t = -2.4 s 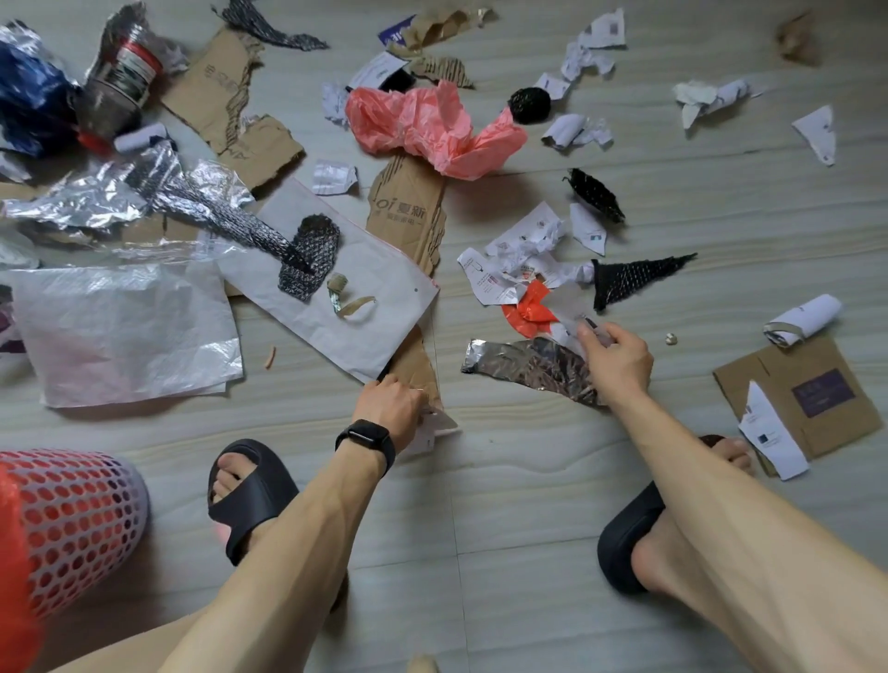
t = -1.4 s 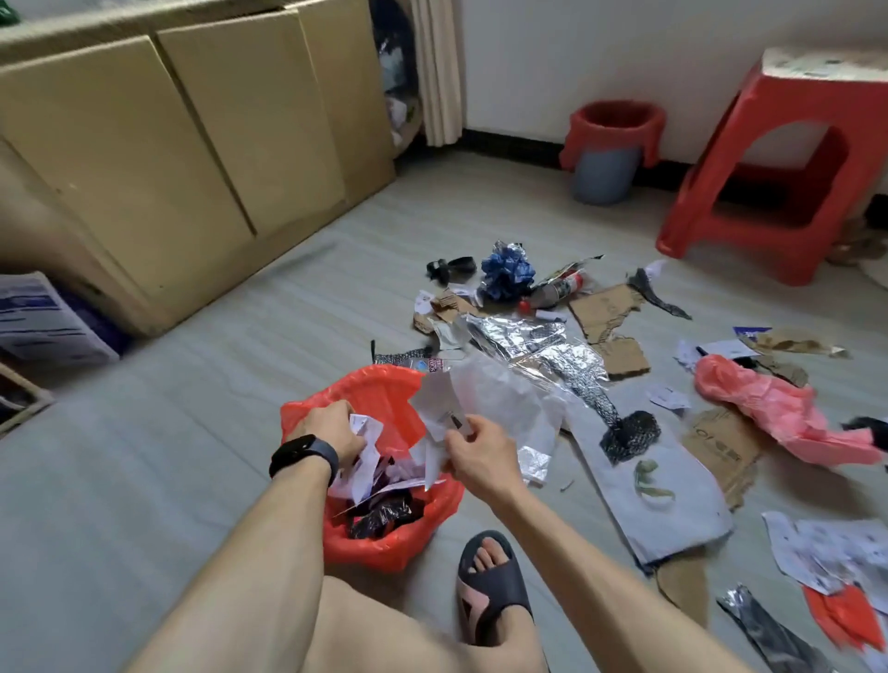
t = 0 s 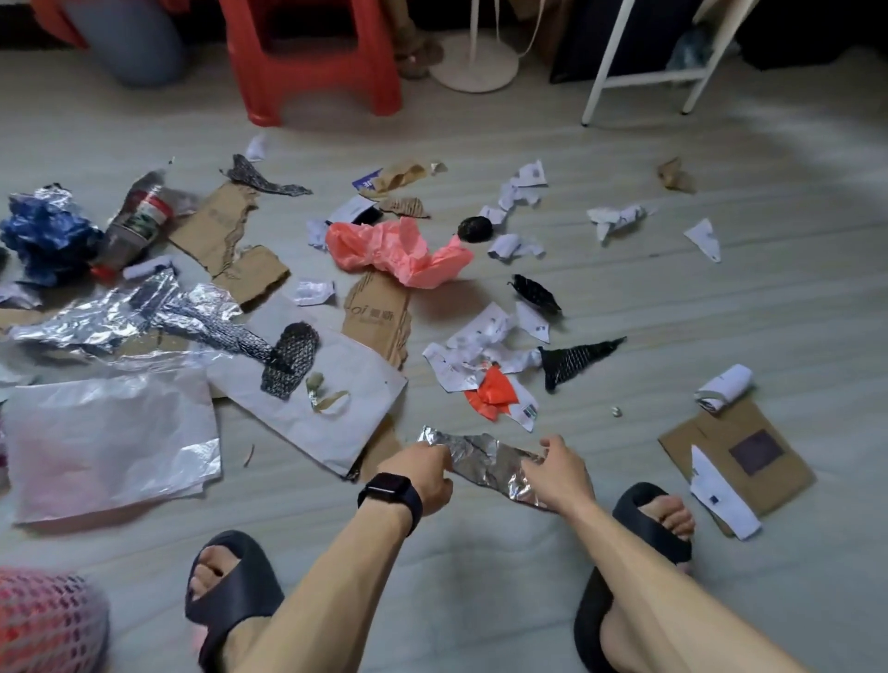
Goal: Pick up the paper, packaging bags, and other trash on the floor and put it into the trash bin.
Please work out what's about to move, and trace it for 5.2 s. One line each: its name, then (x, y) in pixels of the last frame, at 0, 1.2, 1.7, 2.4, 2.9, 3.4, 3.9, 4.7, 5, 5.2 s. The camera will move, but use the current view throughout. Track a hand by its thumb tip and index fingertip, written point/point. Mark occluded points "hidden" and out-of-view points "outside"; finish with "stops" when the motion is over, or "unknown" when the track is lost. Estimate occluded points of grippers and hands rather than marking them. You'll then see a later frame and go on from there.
silver foil wrapper piece: (486, 462) (413, 439) (133, 432) hidden hidden hidden hidden hidden hidden hidden
red plastic scrap with white paper: (493, 393) (499, 437) (256, 439) outside hidden hidden hidden hidden hidden hidden
triangular black bubble wrap piece: (572, 361) (572, 361) (572, 361) (572, 361) (572, 361) (572, 361) (572, 361) (572, 361) (572, 361) (617, 365)
torn white label paper: (720, 494) (720, 494) (720, 494) (720, 494) (720, 494) (720, 494) (720, 494) (704, 483) (701, 455) (723, 390)
left hand: (450, 475)/(449, 460) (379, 437)/(393, 426) outside/(15, 471) outside outside (546, 411)/(549, 384) (600, 449)/(599, 432) (615, 417)/(611, 410) (599, 418)/(603, 413) (617, 378)/(617, 378)
right hand: (528, 461)/(541, 446) (510, 440)/(501, 425) (271, 437)/(258, 418) outside (62, 468)/(74, 441) (625, 458)/(619, 435) (706, 491)/(717, 473) (708, 490)/(720, 492) (697, 454)/(707, 463) (722, 377)/(726, 389)

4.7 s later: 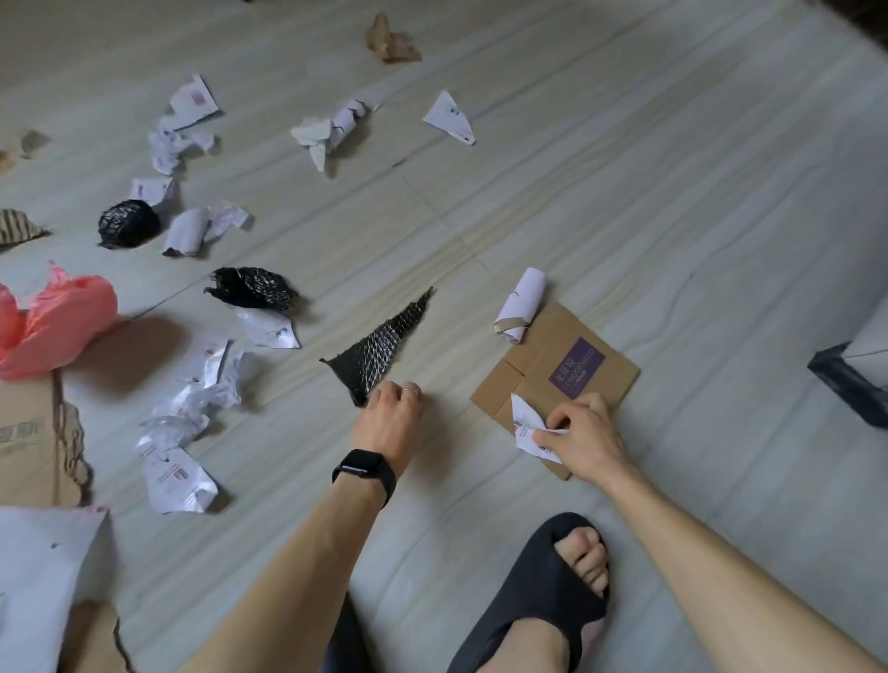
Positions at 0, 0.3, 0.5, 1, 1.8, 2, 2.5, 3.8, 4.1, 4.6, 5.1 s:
triangular black bubble wrap piece: (375, 352) (375, 352) (395, 331) (396, 323) (124, 473) outside hidden outside stops
torn white label paper: (533, 429) (515, 406) (512, 316) (454, 346) (142, 619) outside hidden hidden hidden hidden hidden
rolled white paper: (520, 304) (520, 304) (520, 304) (473, 312) (118, 520) outside hidden hidden hidden hidden hidden
left hand: (411, 404)/(409, 392) (392, 417)/(399, 403) (389, 360)/(395, 354) (384, 355)/(385, 352) outside outside unknown
right hand: (538, 437)/(551, 431) (511, 407)/(524, 412) (505, 300)/(515, 312) (458, 350)/(460, 341) (126, 566)/(140, 557) outside unknown

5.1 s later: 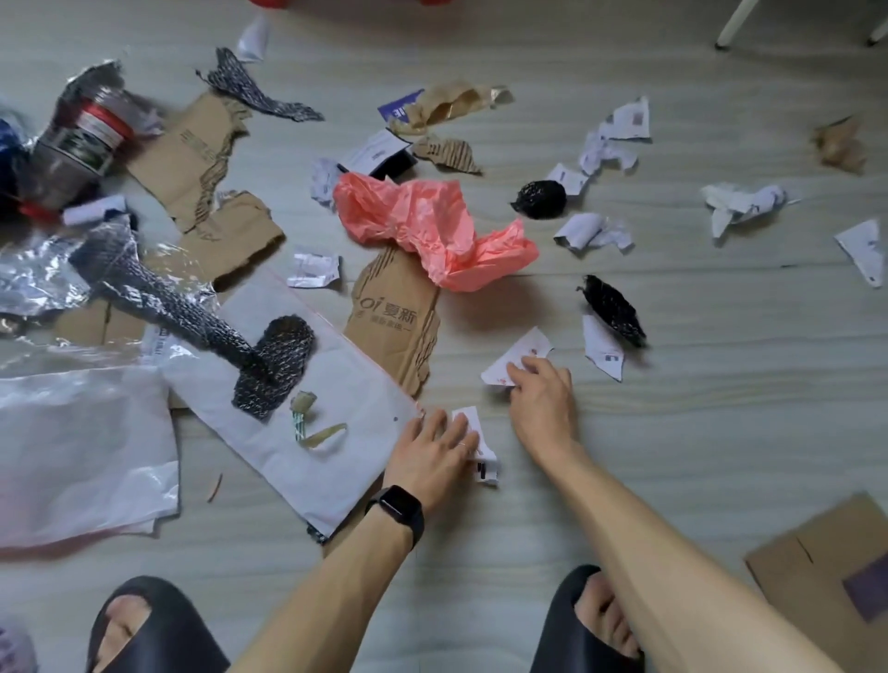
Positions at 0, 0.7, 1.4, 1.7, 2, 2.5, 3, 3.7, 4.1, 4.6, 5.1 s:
white printed paper scrap: (475, 443) (186, 481) outside hidden hidden hidden hidden hidden hidden hidden hidden
crumpled white receipt paper: (518, 359) (287, 430) outside hidden hidden hidden hidden hidden hidden hidden hidden
curled greenish tape scrap: (312, 422) (312, 422) (312, 422) (312, 422) (312, 422) (308, 413) (304, 405) hidden hidden outside hidden
black wrap wad with white paper scrap: (610, 319) (610, 319) (610, 319) (610, 319) (610, 319) (610, 319) (608, 305) (509, 458) (314, 447) outside outside
left hand: (454, 463)/(458, 451) (117, 512)/(129, 499) outside outside outside (302, 542)/(315, 491) (328, 432)/(330, 398) (334, 539)/(356, 522) (56, 597)/(92, 559) outside outside
right hand: (522, 394)/(511, 372) (316, 458)/(308, 465) outside outside outside/(57, 560) (610, 499)/(627, 433) (593, 354)/(628, 303) (505, 498)/(511, 519) (271, 531)/(282, 552) outside outside

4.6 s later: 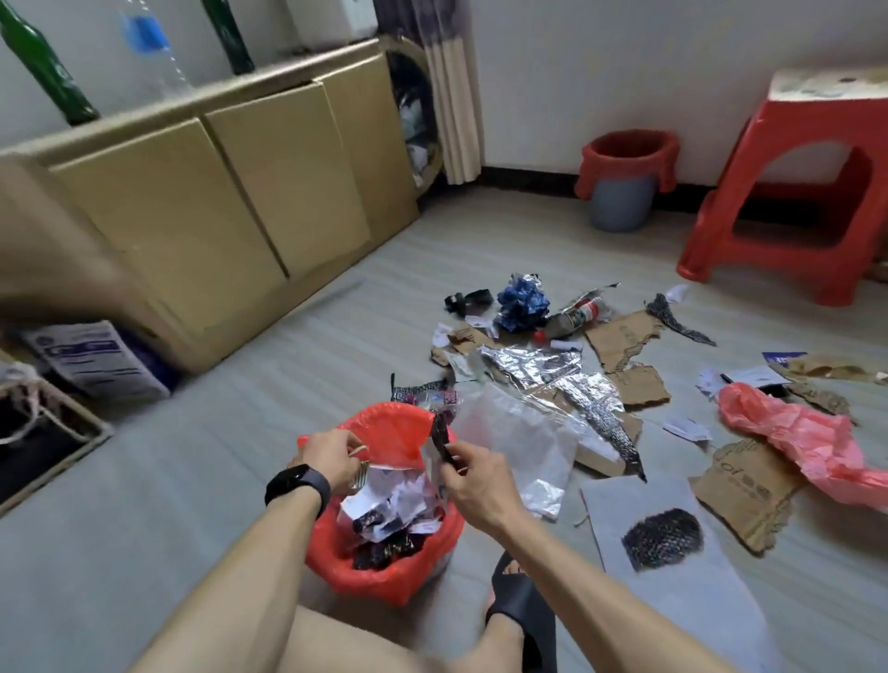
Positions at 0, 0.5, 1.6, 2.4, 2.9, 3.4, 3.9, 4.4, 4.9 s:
curled greenish tape scrap: (357, 476) hidden (383, 514) (383, 514) (383, 514) hidden hidden hidden hidden
black wrap wad with white paper scrap: (440, 441) (413, 459) (413, 459) (413, 459) (413, 459) hidden hidden hidden hidden
oval black bubble wrap piece: (662, 538) (662, 538) (655, 531) (697, 534) (534, 410) (397, 434) (382, 429) stops
large white packaging sheet: (673, 576) (673, 576) (655, 563) (652, 532) (556, 499) (435, 531) (405, 536) (518, 445) (799, 402)
left hand: (359, 459)/(364, 451) (449, 477)/(456, 469) (665, 653)/(621, 648) (600, 539)/(598, 533) (530, 480)/(527, 465) (387, 468)/(374, 449) (334, 479)/(330, 461) (483, 429)/(470, 423) (737, 366)/(684, 336)
right hand: (443, 461)/(437, 465) (504, 477)/(508, 459) (662, 554)/(664, 506) (714, 548)/(708, 538) (551, 425)/(549, 420) (418, 448)/(404, 438) (405, 472)/(407, 467) (555, 419)/(562, 425) outside

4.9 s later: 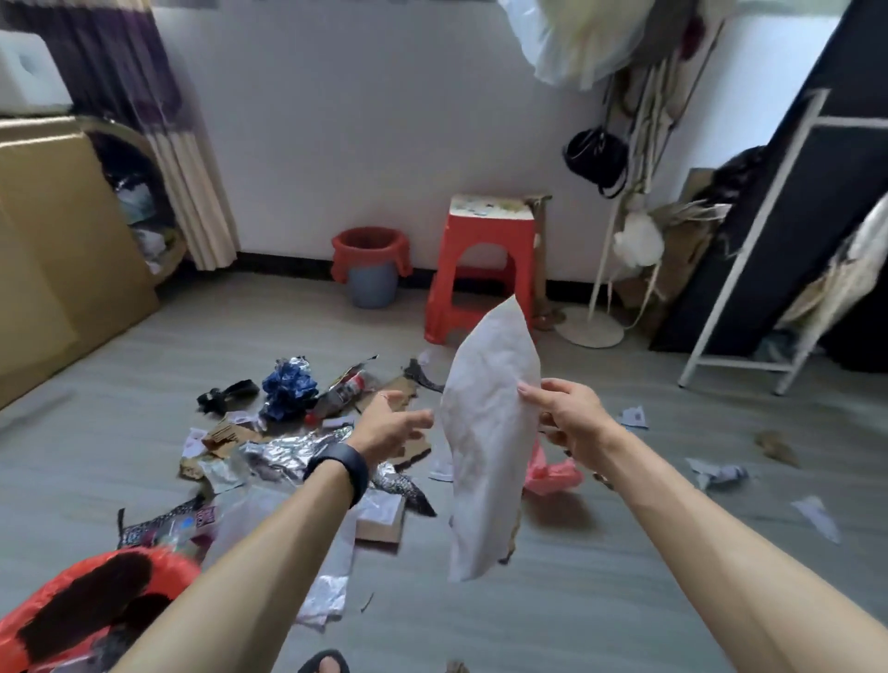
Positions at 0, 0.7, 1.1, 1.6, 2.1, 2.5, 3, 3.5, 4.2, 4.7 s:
large white packaging sheet: (488, 433) (567, 420) (538, 435) (507, 453) (497, 439) (501, 439) (518, 443) (510, 438) (514, 425) (508, 437)
left hand: (438, 417)/(407, 399) (534, 438)/(526, 469) (483, 423)/(477, 414) (449, 406)/(445, 381) (437, 410)/(427, 408) (433, 392)/(430, 386) (450, 435)/(446, 421) (451, 443)/(444, 396) (448, 437)/(447, 394) (445, 435)/(449, 402)
right hand: (516, 386)/(517, 392) (603, 376)/(599, 378) (602, 407)/(619, 406) (566, 436)/(567, 407) (547, 408)/(557, 414) (546, 427)/(547, 427) (565, 417)/(565, 420) (570, 437)/(565, 406) (570, 434)/(567, 406) (567, 421)/(567, 397)

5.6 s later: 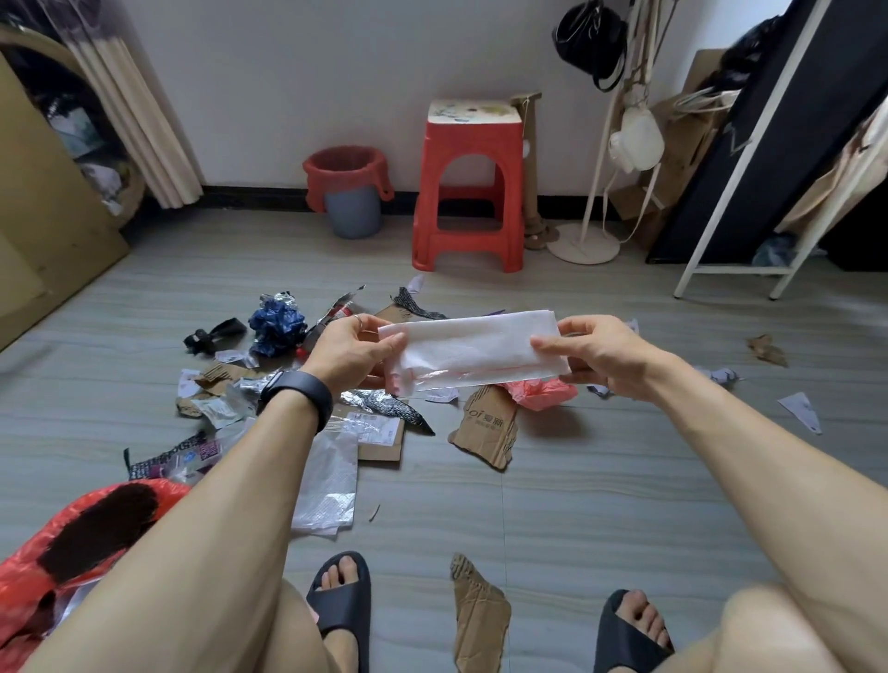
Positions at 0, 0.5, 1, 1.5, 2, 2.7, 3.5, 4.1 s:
large white packaging sheet: (473, 351) (483, 353) (481, 337) (454, 356) (402, 320) (206, 334) (77, 587) (182, 605)
left hand: (406, 341)/(397, 336) (424, 371)/(418, 374) (418, 336)/(420, 330) (418, 334)/(418, 349) (354, 350)/(344, 344) (208, 343)/(215, 347) (47, 590)/(64, 584) (215, 597)/(195, 541)
right hand: (532, 344)/(536, 344) (543, 336)/(540, 334) (567, 319)/(551, 312) (503, 342)/(514, 337) (437, 298)/(457, 267) (224, 348)/(212, 332) (156, 543)/(164, 475) (189, 543)/(167, 477)

